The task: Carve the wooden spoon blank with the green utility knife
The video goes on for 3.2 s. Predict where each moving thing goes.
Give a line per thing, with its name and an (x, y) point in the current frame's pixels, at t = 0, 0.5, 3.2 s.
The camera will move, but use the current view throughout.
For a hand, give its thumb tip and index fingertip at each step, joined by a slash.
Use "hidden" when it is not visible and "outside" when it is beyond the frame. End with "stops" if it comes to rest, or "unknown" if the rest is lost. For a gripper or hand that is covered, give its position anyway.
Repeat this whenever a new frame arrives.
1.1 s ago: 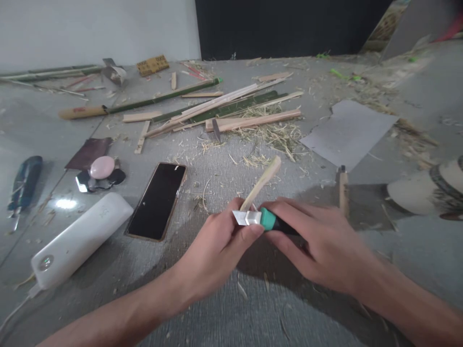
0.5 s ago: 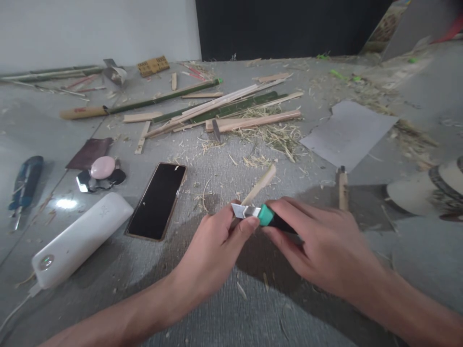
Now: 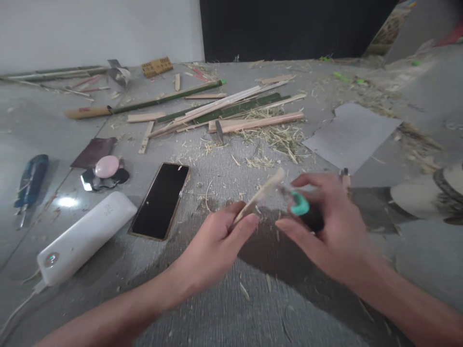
wooden spoon blank: (252, 203) (277, 202) (275, 208)
green and black utility knife: (302, 205) (346, 191) (336, 197)
left hand: (259, 216)/(245, 235) (207, 184)/(200, 164) (158, 227)/(166, 163)
right hand: (277, 215)/(287, 189) (300, 197)/(311, 218) (295, 204)/(297, 206)

